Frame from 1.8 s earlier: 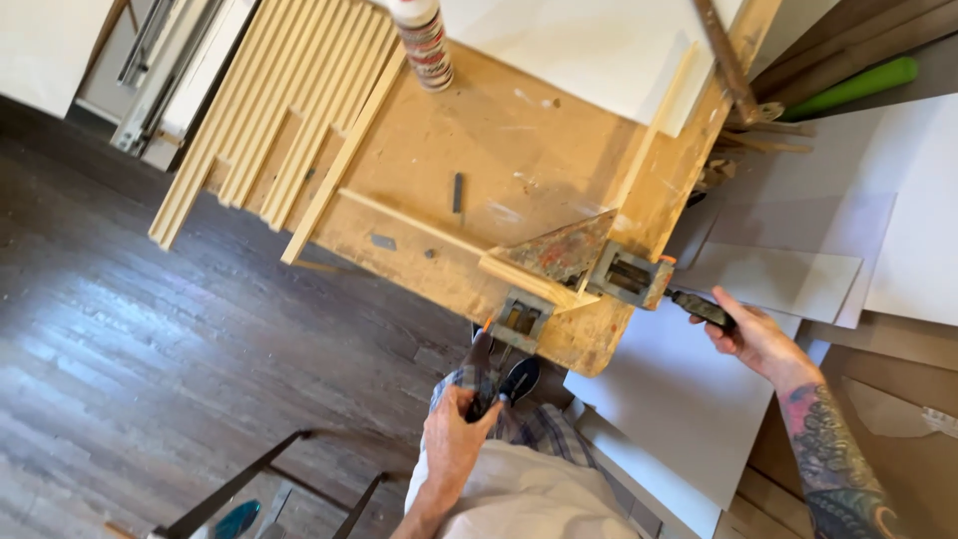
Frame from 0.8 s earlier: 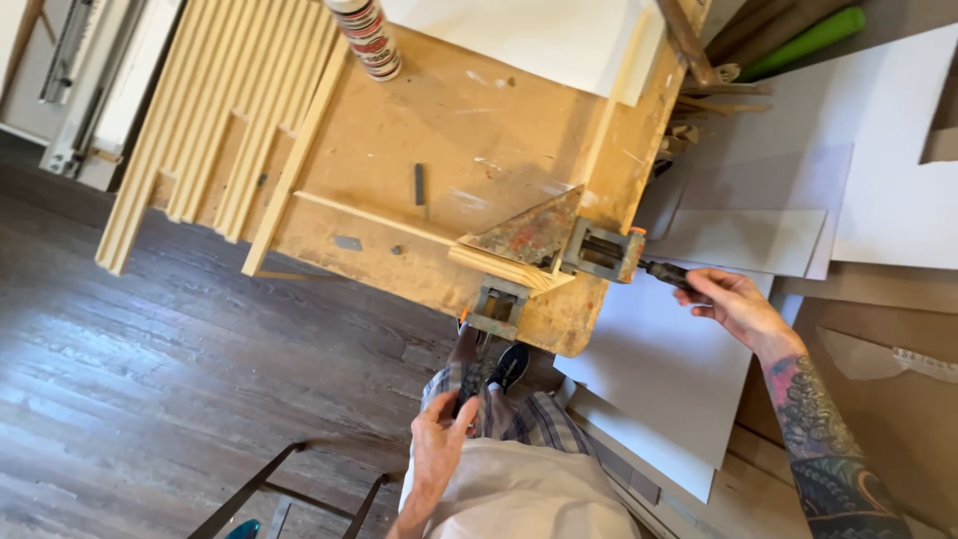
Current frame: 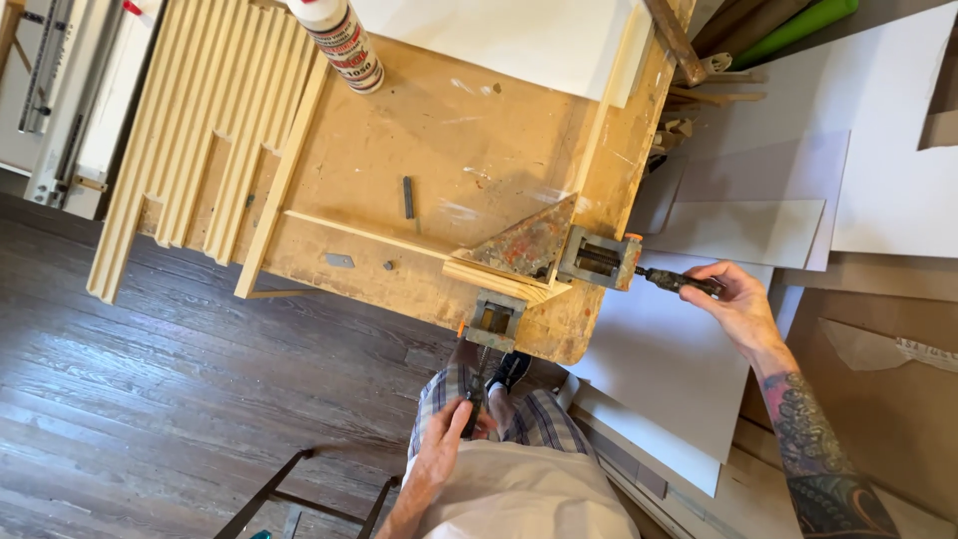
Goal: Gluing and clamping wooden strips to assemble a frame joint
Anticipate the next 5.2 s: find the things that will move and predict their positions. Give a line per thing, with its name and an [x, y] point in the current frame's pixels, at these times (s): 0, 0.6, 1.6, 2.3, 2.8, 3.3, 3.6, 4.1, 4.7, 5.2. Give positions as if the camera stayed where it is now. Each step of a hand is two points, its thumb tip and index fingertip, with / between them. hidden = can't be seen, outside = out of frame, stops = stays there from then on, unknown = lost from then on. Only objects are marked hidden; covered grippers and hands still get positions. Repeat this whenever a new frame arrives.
L-shaped wooden frame joint: [449, 258] [449, 258] [449, 258] [449, 258] [460, 253] [521, 320] [585, 446] outside hidden hidden
paint-stained triangular metal plate: [527, 244] [527, 244] [535, 239] [492, 182] [476, 185] stops
short wooden spacer strip: [494, 280] [508, 284] [448, 264] stops
gray corner clamp with black handles: [545, 280] [554, 268] [553, 268] [545, 256] stops
left hand: [467, 404]/[489, 416] [509, 295]/[498, 240] [539, 262]/[509, 204] [500, 218]/[484, 158] [516, 294]/[521, 271] [506, 311]/[525, 285] [538, 454]/[545, 358] outside outside outside
right hand: [684, 290]/[695, 278] [685, 286]/[694, 266] [704, 252]/[682, 289] [688, 228]/[693, 220] [576, 169]/[592, 166] [641, 140]/[653, 115] [735, 315]/[689, 294] outside outside outside

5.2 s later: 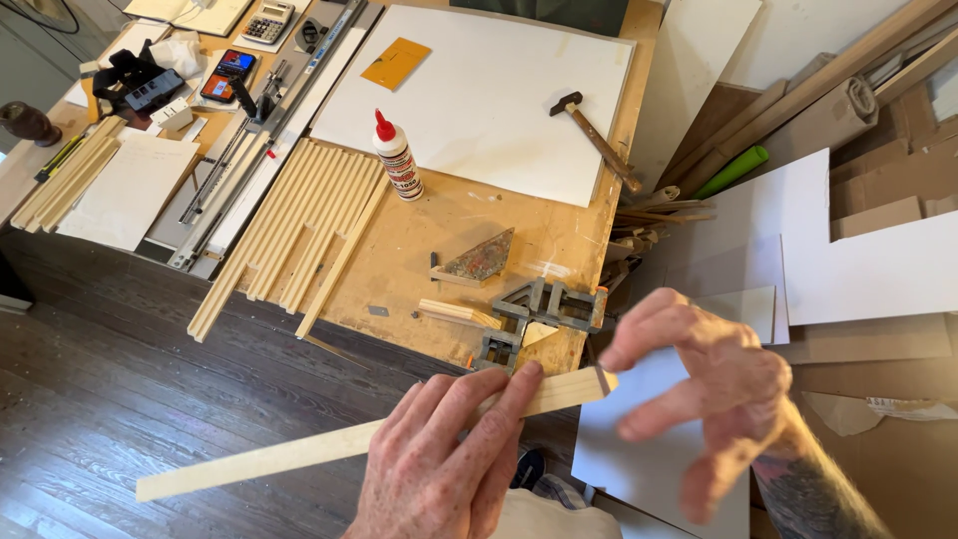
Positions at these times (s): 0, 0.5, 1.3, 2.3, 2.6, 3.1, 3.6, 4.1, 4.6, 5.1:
L-shaped wooden frame joint: [539, 395] [512, 400] [287, 360] [297, 272] [319, 264] [350, 262] [359, 251] stops
small gray utility blade: [377, 310] [377, 310] [377, 310] [377, 310] [377, 310] [377, 310] [377, 310] [378, 310] [377, 311] [431, 323]
left hand: [522, 421]/[537, 366] [509, 423]/[524, 370] [258, 478]/[243, 465] [305, 366]/[298, 360] [316, 364]/[306, 356] [338, 344]/[325, 335] [347, 361]/[328, 347] [376, 319]/[381, 309] [376, 319]/[377, 310] [384, 346]/[390, 345]
right hand: [686, 508]/[620, 422] outside/[655, 396] [744, 362]/[718, 331] [628, 421]/[609, 413] [582, 433]/[561, 426] [580, 419]/[536, 393] [546, 431]/[548, 423] [576, 421]/[562, 427] [557, 389]/[533, 409] [485, 365]/[478, 368]

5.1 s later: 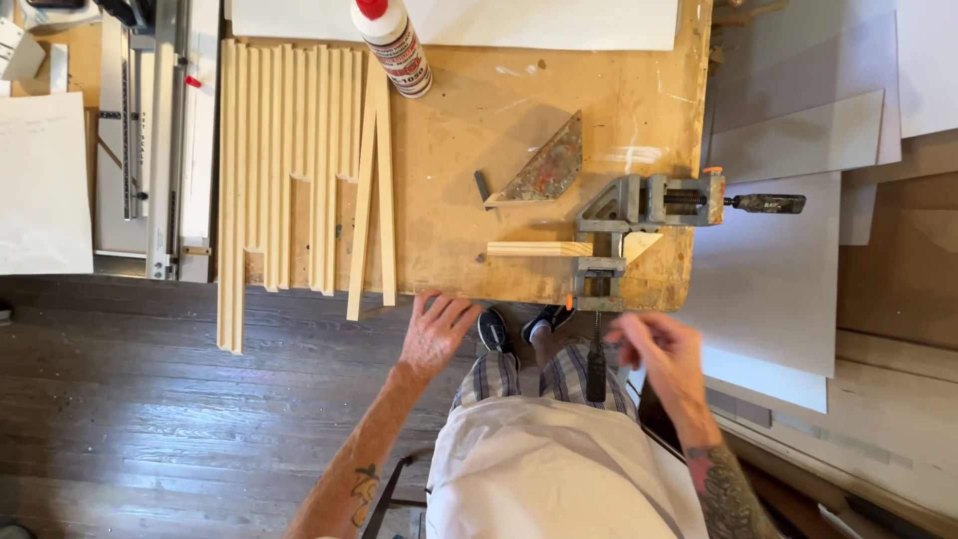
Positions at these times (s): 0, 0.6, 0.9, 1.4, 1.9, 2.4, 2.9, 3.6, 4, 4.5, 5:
small gray utility blade: [517, 270] [648, 281] [651, 227] [638, 246] [649, 226] [647, 230] [646, 226] [636, 240] [630, 248] [630, 248] [630, 256]
left hand: [473, 316]/[480, 313] [625, 290]/[636, 281] [598, 263]/[604, 245] stops
right hand: [622, 324]/[610, 326] [645, 292]/[647, 283] [654, 235]/[655, 227] [638, 254]/[636, 250] [644, 244]/[641, 240] [648, 245]/[647, 241] [646, 237]/[646, 240] [641, 242]/[640, 244] [635, 250]/[636, 253] [636, 249]/[638, 250] [638, 262]/[640, 254]

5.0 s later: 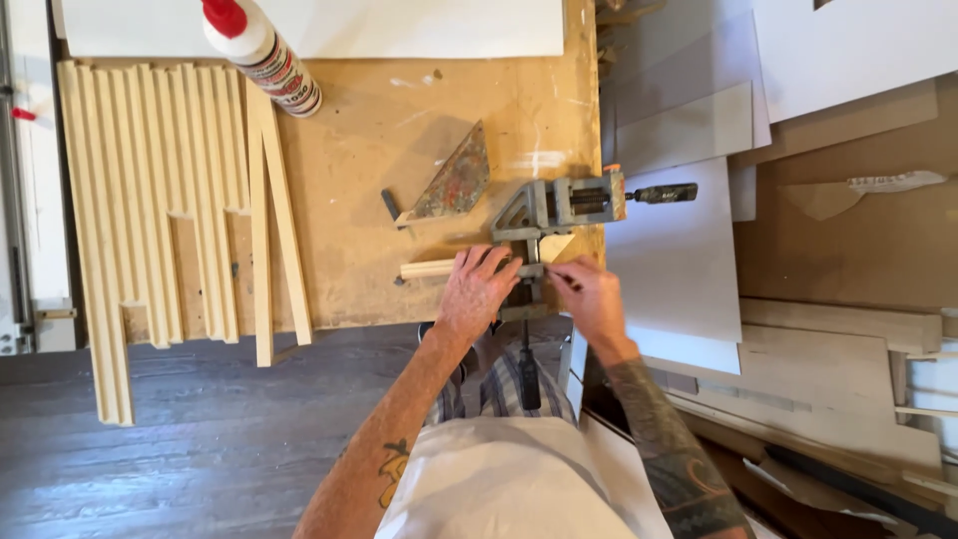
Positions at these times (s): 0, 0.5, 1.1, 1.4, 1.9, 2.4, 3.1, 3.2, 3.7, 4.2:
small gray utility blade: [545, 268] [570, 292] [541, 346] [578, 268] [556, 249] [556, 252] [569, 247] [566, 248] [554, 243] [552, 243]
left hand: [516, 275]/[520, 259] [572, 305]/[566, 286] [436, 362]/[436, 386] [486, 346]/[483, 325] [548, 271]/[540, 244] stops
right hand: [553, 273]/[554, 264] [579, 301]/[579, 292] [546, 356]/[546, 344] [579, 273]/[584, 267] [562, 246]/[567, 250] [561, 248]/[565, 259] [563, 253]/[576, 251] [564, 249]/[575, 247] [556, 243]/[569, 247] [556, 244]/[569, 250]

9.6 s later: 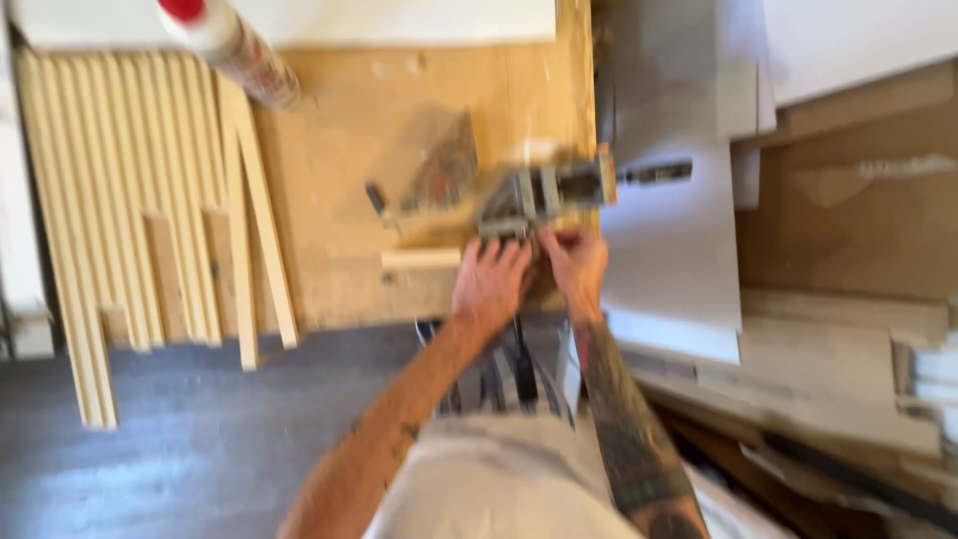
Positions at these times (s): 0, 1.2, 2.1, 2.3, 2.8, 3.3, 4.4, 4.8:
small gray utility blade: hidden [536, 240] [561, 227] [556, 231] [543, 244] [587, 214] [590, 256] [598, 299]
right hand: [537, 235]/[550, 243] [538, 240]/[548, 231] [551, 231]/[559, 227] [542, 236]/[549, 232] [549, 235]/[556, 234] [579, 226]/[587, 223] [596, 256]/[601, 259] [603, 298]/[604, 300]

